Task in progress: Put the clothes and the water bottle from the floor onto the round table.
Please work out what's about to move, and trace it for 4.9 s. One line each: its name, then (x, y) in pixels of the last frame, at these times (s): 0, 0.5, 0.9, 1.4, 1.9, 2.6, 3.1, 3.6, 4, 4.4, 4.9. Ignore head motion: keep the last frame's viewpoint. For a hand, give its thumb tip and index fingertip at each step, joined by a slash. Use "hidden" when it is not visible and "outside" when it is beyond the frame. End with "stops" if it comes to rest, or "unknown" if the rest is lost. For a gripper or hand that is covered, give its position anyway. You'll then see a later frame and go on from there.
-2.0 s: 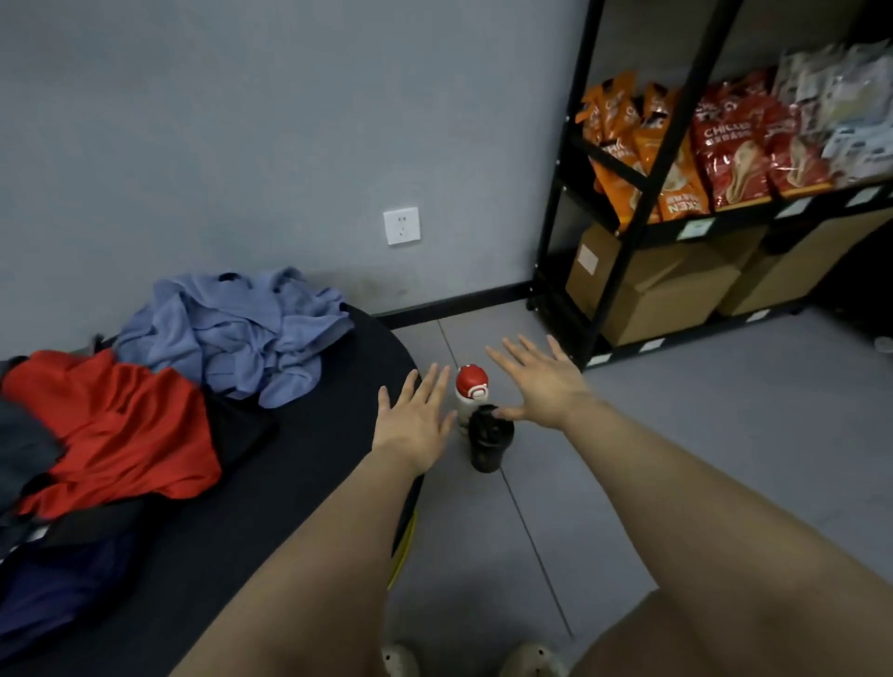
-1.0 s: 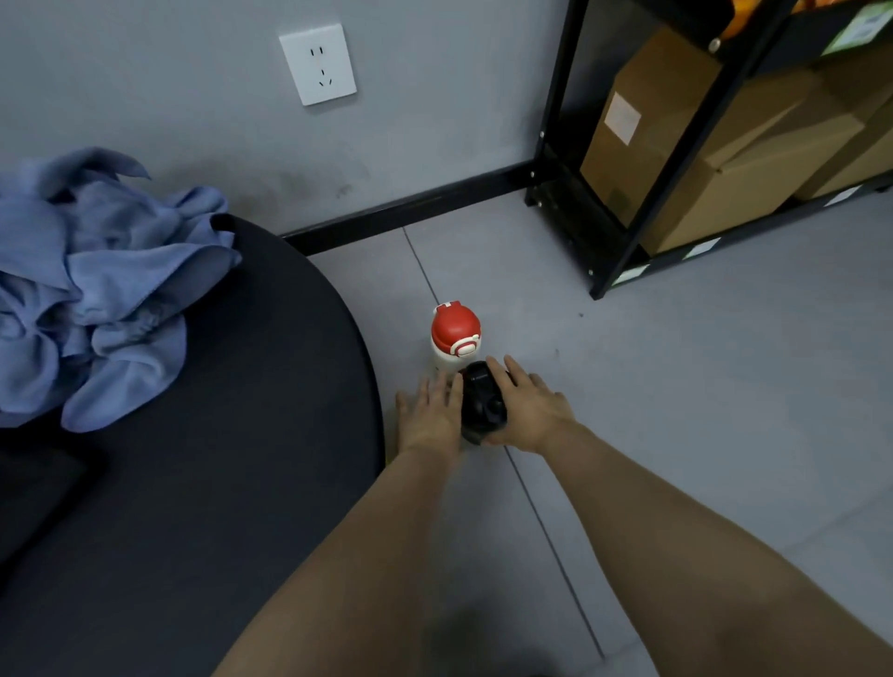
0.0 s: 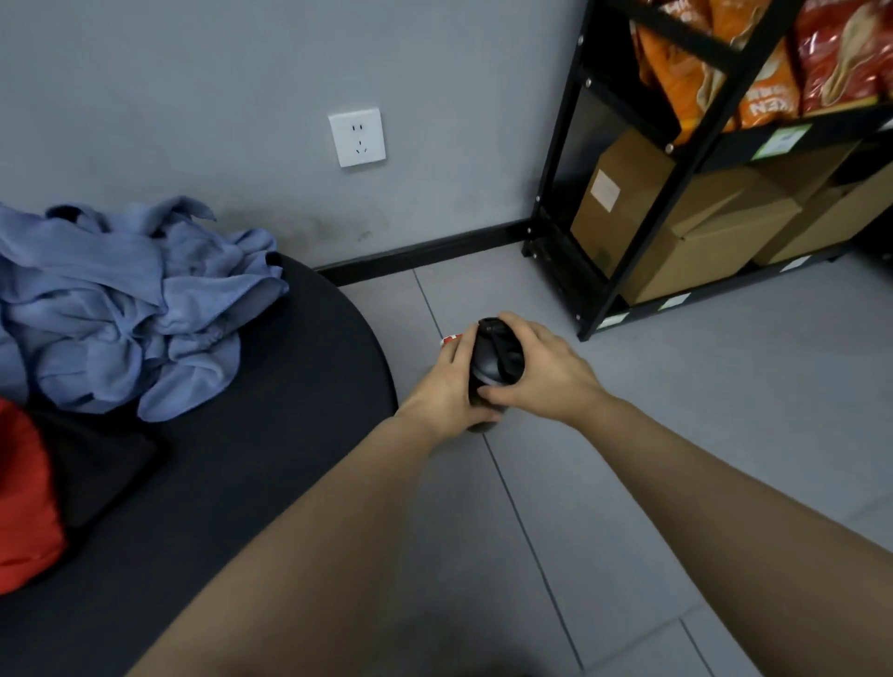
black shaker bottle: (493, 370) (407, 285) (304, 289) (271, 267) (252, 266) stops
white bottle with red lid: (448, 343) (448, 343) (448, 343) (448, 343) (448, 343) (448, 343) (466, 369) (484, 374) (484, 339) (413, 300) (287, 339)
left hand: (503, 414)/(472, 321) (424, 313)/(369, 227) (331, 308)/(249, 244) (292, 275)/(226, 225) (330, 281)/(303, 229) (466, 372)/(468, 316) (474, 379)/(469, 333) (498, 382)/(491, 329) (506, 345)/(488, 276) (442, 294)/(411, 188) (306, 324)/(265, 218)
right hand: (481, 391)/(499, 310) (393, 307)/(441, 215) (309, 363)/(334, 287) (267, 329)/(302, 274) (364, 341)/(390, 285) (465, 400)/(486, 348) (448, 386)/(469, 351) (469, 390)/(490, 355) (467, 357)/(491, 310) (389, 316)/(421, 248) (255, 354)/(300, 277)

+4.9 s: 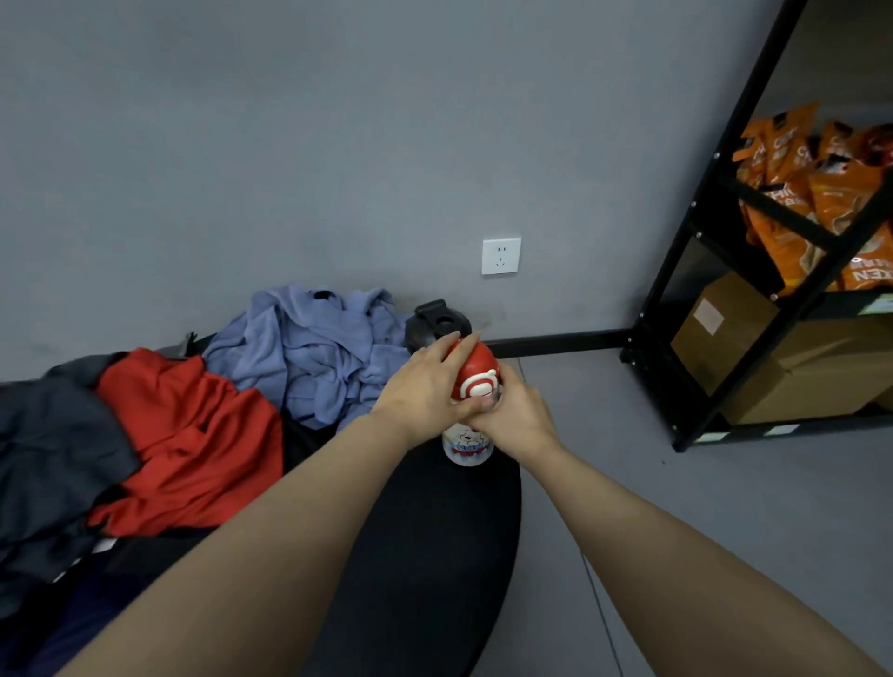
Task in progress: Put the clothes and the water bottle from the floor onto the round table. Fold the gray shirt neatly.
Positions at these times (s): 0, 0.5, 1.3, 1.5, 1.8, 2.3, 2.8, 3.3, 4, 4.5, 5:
dark gray sports shirt: (53, 461) (53, 461) (53, 461) (53, 461) (53, 461) (53, 461) (53, 461) (53, 461) (34, 484) outside outside
left hand: (494, 395)/(476, 324) (492, 378)/(477, 314) (378, 366)/(347, 279) (272, 363)/(229, 255) outside outside outside outside outside outside unknown
right hand: (450, 409)/(480, 361) (456, 395)/(486, 354) (405, 379)/(455, 279) (336, 364)/(387, 235) (81, 327)/(157, 130) outside outside outside outside outside outside

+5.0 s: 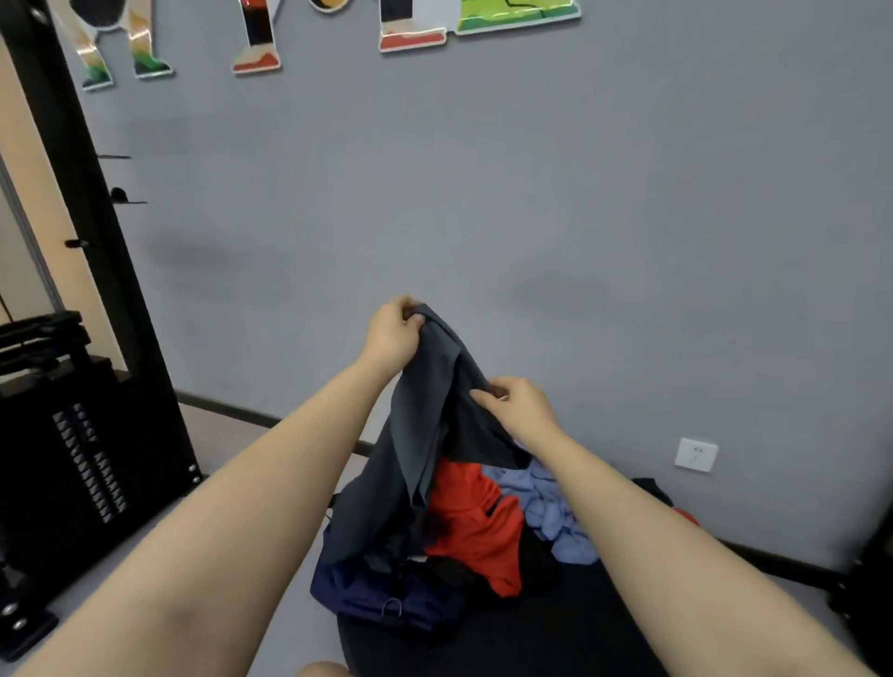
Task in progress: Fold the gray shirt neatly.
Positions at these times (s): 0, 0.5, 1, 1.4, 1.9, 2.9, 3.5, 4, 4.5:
dark gray sports shirt: (419, 433) (468, 457) (494, 475) (463, 507) (465, 515) (488, 553) (471, 514) (479, 513) (473, 471)
left hand: (413, 315)/(421, 309) (457, 291)/(453, 290) (465, 477)/(465, 452) (410, 419)/(439, 407) (452, 399)/(485, 395) (480, 428)/(477, 422) (444, 422)/(440, 419) (491, 374)/(486, 354) (467, 314)/(461, 305)
right hand: (462, 394)/(468, 394) (497, 365)/(507, 376) (536, 365)/(549, 367) (579, 457)/(577, 462) (526, 458)/(519, 433) (501, 440)/(503, 422) (539, 397)/(529, 392) (496, 348)/(494, 348) (523, 407)/(520, 403)

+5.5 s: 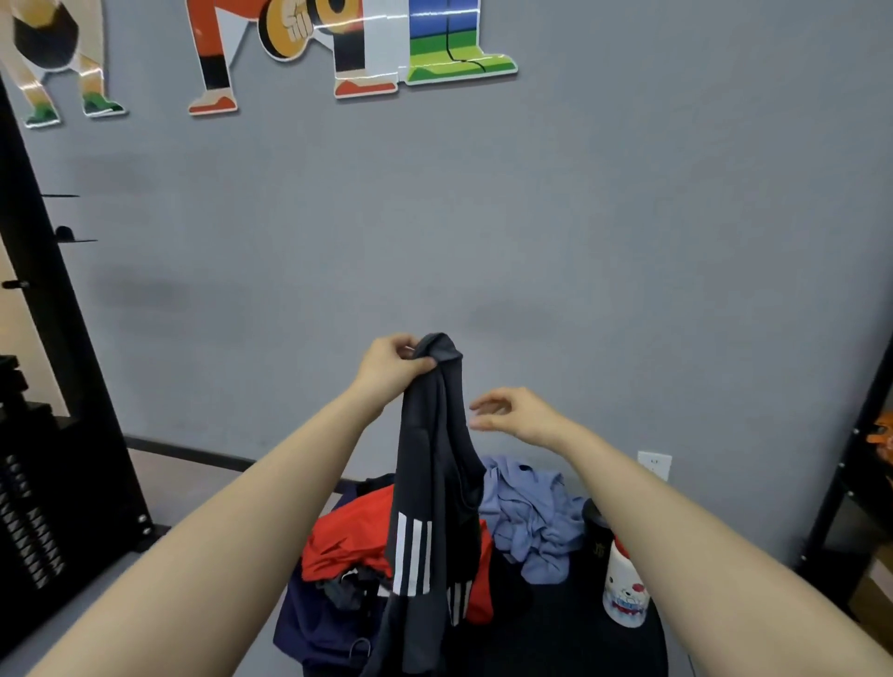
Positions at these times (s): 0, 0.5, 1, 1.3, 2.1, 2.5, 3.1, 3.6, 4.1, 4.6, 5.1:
dark gray sports shirt: (433, 503) (430, 486) (447, 495) (465, 495) (474, 498) (466, 501) (463, 498) (471, 494) (502, 507) (516, 559) (490, 602)
left hand: (432, 363)/(431, 359) (403, 315)/(401, 311) (366, 347)/(363, 335) (360, 344)/(355, 353) (339, 328)/(337, 346) (350, 331)/(373, 340) (384, 331)/(382, 339) (388, 314)/(384, 317) (400, 247)/(393, 240) (410, 283)/(403, 274) (430, 436)/(427, 430)
right hand: (466, 423)/(468, 409) (468, 472)/(464, 454) (535, 338)/(523, 338) (552, 310)/(544, 317) (599, 319)/(593, 321) (598, 321)/(578, 330) (553, 328)/(569, 343) (575, 294)/(568, 299) (625, 229)/(618, 240) (621, 269)/(623, 285) (554, 432)/(555, 440)

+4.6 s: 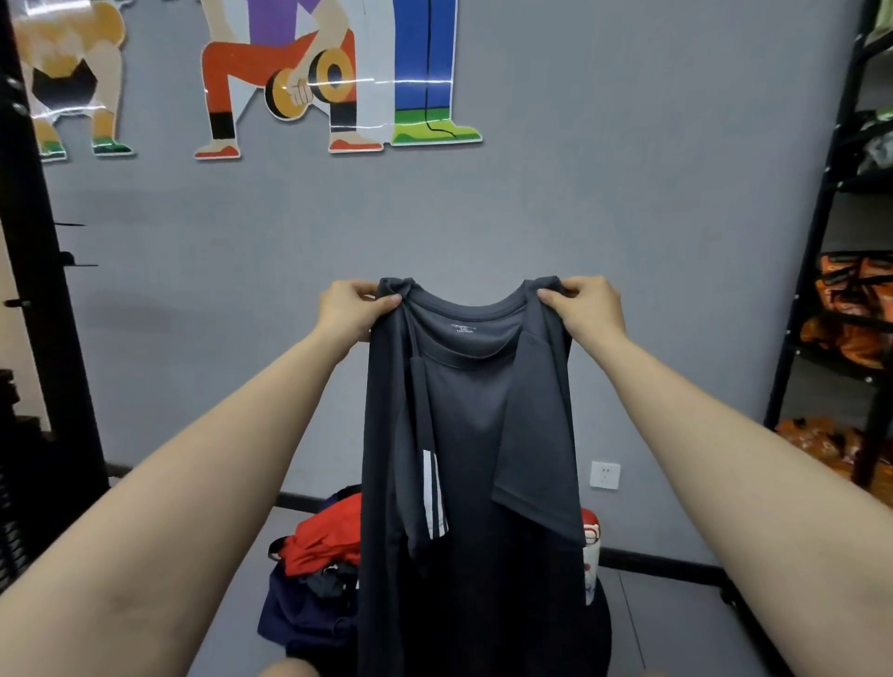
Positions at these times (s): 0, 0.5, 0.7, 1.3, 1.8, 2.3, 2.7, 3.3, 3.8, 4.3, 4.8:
dark gray sports shirt: (472, 489) (456, 568) (457, 568) (454, 563) (451, 594) (453, 626) stops
left hand: (399, 296)/(393, 290) (408, 427)/(406, 424) (413, 434)/(411, 433) (414, 437)/(412, 437) (405, 467)/(403, 470) (404, 495)/(399, 492) (425, 529)/(418, 505) (411, 668)/(396, 630) outside outside outside
right hand: (542, 289)/(546, 300) (508, 422)/(509, 430) (499, 426)/(499, 431) (486, 432)/(485, 433) (475, 464)/(478, 467) (477, 491)/(487, 475) (474, 523)/(480, 498) (484, 650)/(489, 609) outside outside outside

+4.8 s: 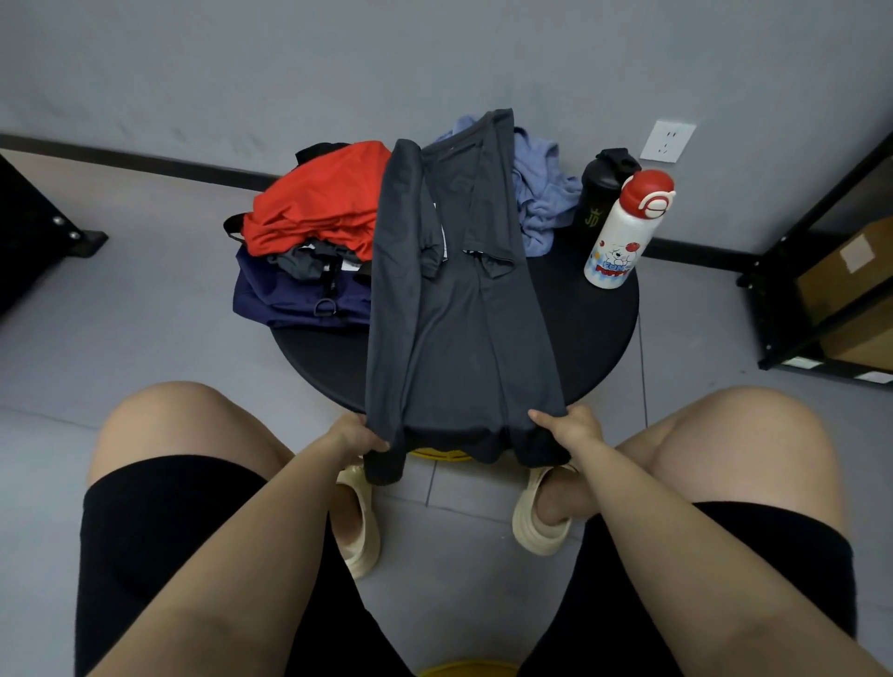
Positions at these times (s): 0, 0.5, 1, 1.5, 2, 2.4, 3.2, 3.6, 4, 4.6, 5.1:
dark gray sports shirt: (458, 304) (457, 303) (455, 274) (452, 270) (455, 266) (456, 265) (472, 346) (473, 336) stops
left hand: (384, 449)/(376, 432) (379, 398)/(363, 383) (369, 334)/(386, 322) (382, 346)/(387, 331) (391, 294)/(394, 290) (386, 299)/(391, 297) (398, 405)/(400, 409) (396, 318)/(406, 318) (401, 233)/(409, 232) (399, 195)/(408, 200) (396, 190)/(377, 178)
right hand: (526, 413)/(549, 414) (550, 397)/(570, 387) (548, 332)/(531, 317) (548, 344)/(539, 333) (547, 307)/(543, 291) (557, 338)/(552, 312) (568, 406)/(568, 407) (566, 331)/(555, 325) (554, 244)/(545, 238) (539, 208)/(537, 208) (542, 218)/(561, 209)

